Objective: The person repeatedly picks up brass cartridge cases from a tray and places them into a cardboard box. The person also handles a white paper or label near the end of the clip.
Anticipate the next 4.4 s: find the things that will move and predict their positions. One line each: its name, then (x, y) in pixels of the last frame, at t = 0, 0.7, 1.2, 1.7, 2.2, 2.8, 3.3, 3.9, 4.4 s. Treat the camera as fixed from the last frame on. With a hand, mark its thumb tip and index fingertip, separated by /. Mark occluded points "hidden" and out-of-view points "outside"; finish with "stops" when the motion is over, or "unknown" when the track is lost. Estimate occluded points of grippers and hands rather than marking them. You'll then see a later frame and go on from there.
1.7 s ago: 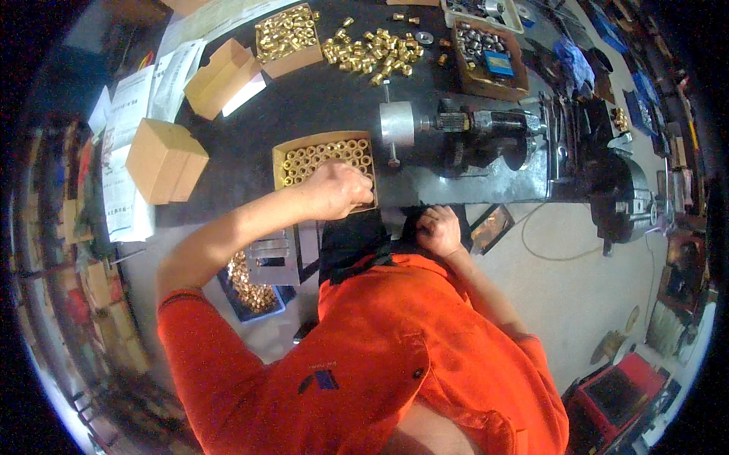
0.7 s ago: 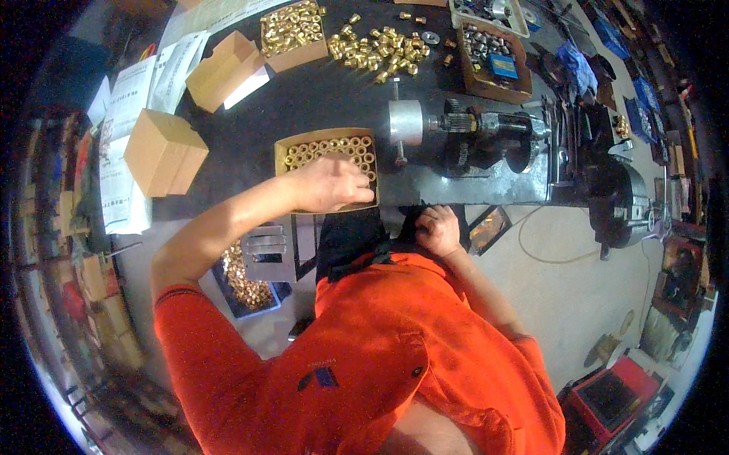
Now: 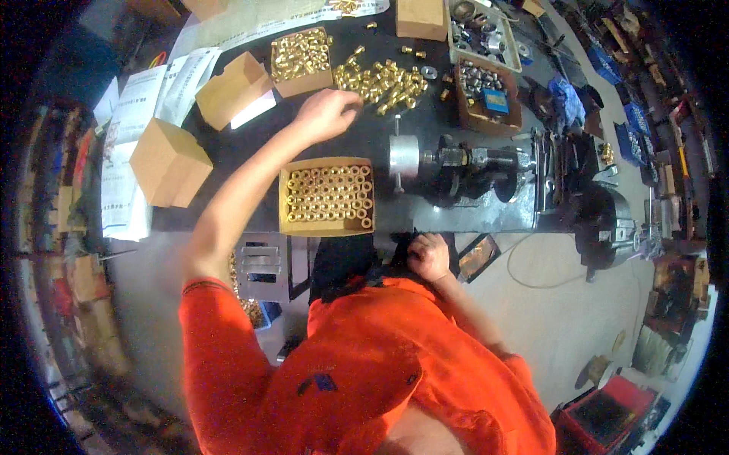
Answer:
brass case: hidden (360, 119) (352, 111) (343, 208) hidden hidden hidden hidden hidden
brass case: hidden hidden hidden hidden hidden hidden hidden (376, 99) (335, 156)
left hand: (352, 113)/(358, 105) (356, 125)/(360, 116) (353, 119)/(348, 114) (338, 230)/(346, 225) (340, 226)/(348, 223) (347, 232)/(350, 221) (379, 104)/(366, 94) (364, 113)/(365, 105) (324, 161)/(328, 153)

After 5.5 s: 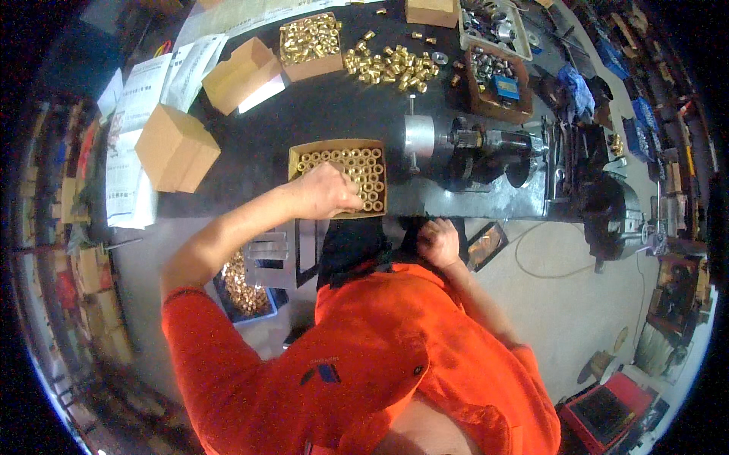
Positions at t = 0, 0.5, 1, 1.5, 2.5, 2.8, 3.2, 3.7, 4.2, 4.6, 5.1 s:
left hand: (348, 210)/(351, 205) (345, 208)/(348, 204) (350, 172)/(347, 166) (368, 83)/(369, 73) (323, 207)/(333, 198) (329, 212)/(342, 207) (331, 211)/(342, 208) (330, 211)/(339, 207) (336, 212)/(331, 206) stops

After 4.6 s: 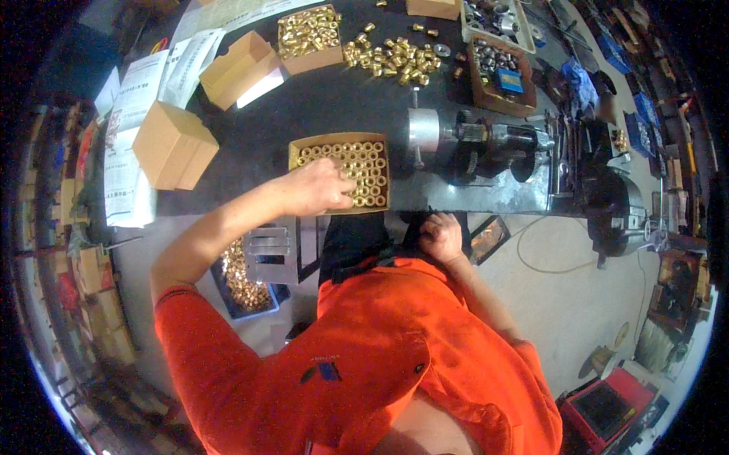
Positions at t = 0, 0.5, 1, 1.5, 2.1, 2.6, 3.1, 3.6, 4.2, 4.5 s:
left hand: (335, 205)/(335, 200) (334, 206)/(333, 201) (369, 132)/(370, 123) (379, 81)/(372, 77) (355, 101)/(352, 95) (320, 171)/(325, 164) (323, 207)/(329, 205) (324, 207)/(329, 204) (323, 204)/(327, 203) (317, 207)/(327, 203)

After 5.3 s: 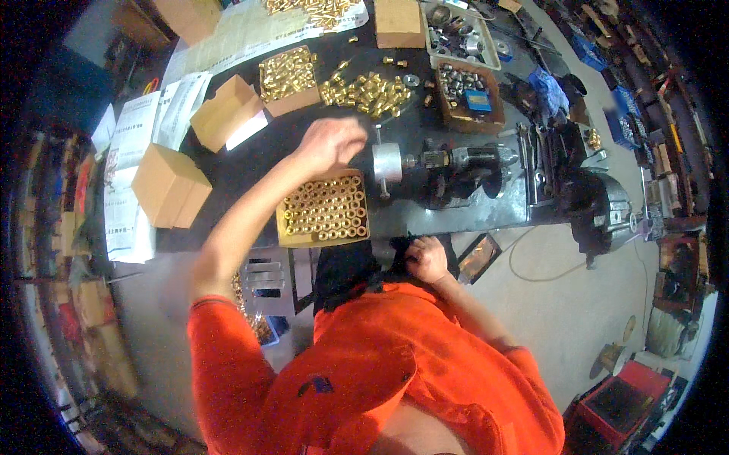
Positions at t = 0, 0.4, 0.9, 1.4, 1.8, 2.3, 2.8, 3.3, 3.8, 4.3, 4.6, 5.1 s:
brass case: hidden hidden (302, 175) (311, 224) hidden hidden hidden hidden hidden hidden hidden hidden
brass case: hidden hidden hidden hidden hidden hidden hidden hidden hidden (381, 127) (318, 147) hidden
left hand: (358, 148)/(360, 140) (376, 122)/(370, 120) (298, 178)/(298, 167) (302, 241)/(302, 236) (304, 239)/(308, 242) (308, 241)/(307, 238) (305, 239)/(307, 239) (338, 198)/(339, 188) (397, 119)/(387, 114) (375, 136)/(379, 129) (315, 154)/(314, 148) (296, 242)/(295, 240)

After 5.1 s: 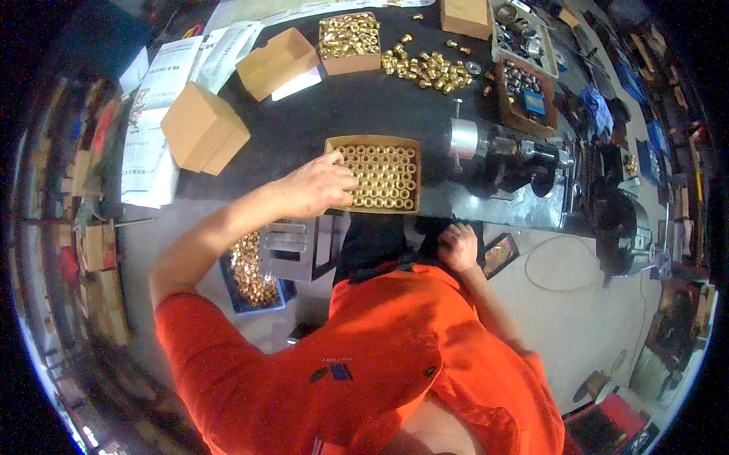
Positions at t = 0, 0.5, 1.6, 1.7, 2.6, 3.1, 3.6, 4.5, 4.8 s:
left hand: (336, 204)/(336, 202) (339, 202)/(336, 202) (336, 207)/(334, 204) (336, 207)/(335, 204) (336, 204)/(335, 203) (337, 203)/(335, 203) (341, 202)/(343, 200) (430, 93)/(426, 88) (413, 98)/(413, 94)

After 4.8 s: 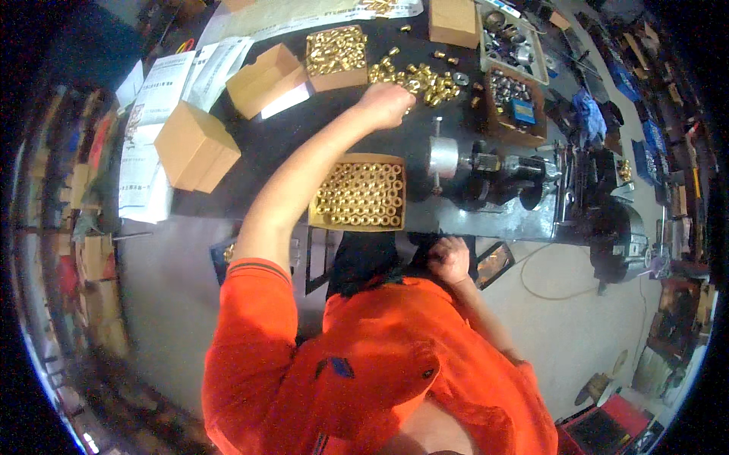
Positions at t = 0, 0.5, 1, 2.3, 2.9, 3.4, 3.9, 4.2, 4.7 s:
white paper sheet: (285, 101) (285, 101) (285, 101) (285, 101) (285, 101) (302, 92) stops
brass case: (408, 110) (323, 214) (322, 217) hidden hidden hidden hidden hidden hidden
left hand: (401, 112)/(401, 108) (318, 223)/(319, 215) (318, 222)/(312, 220) (319, 240)/(327, 218) (294, 142)/(295, 127) (291, 105)/(294, 104) (290, 104)/(293, 101) (292, 101)/(292, 95) (288, 93)/(287, 93)

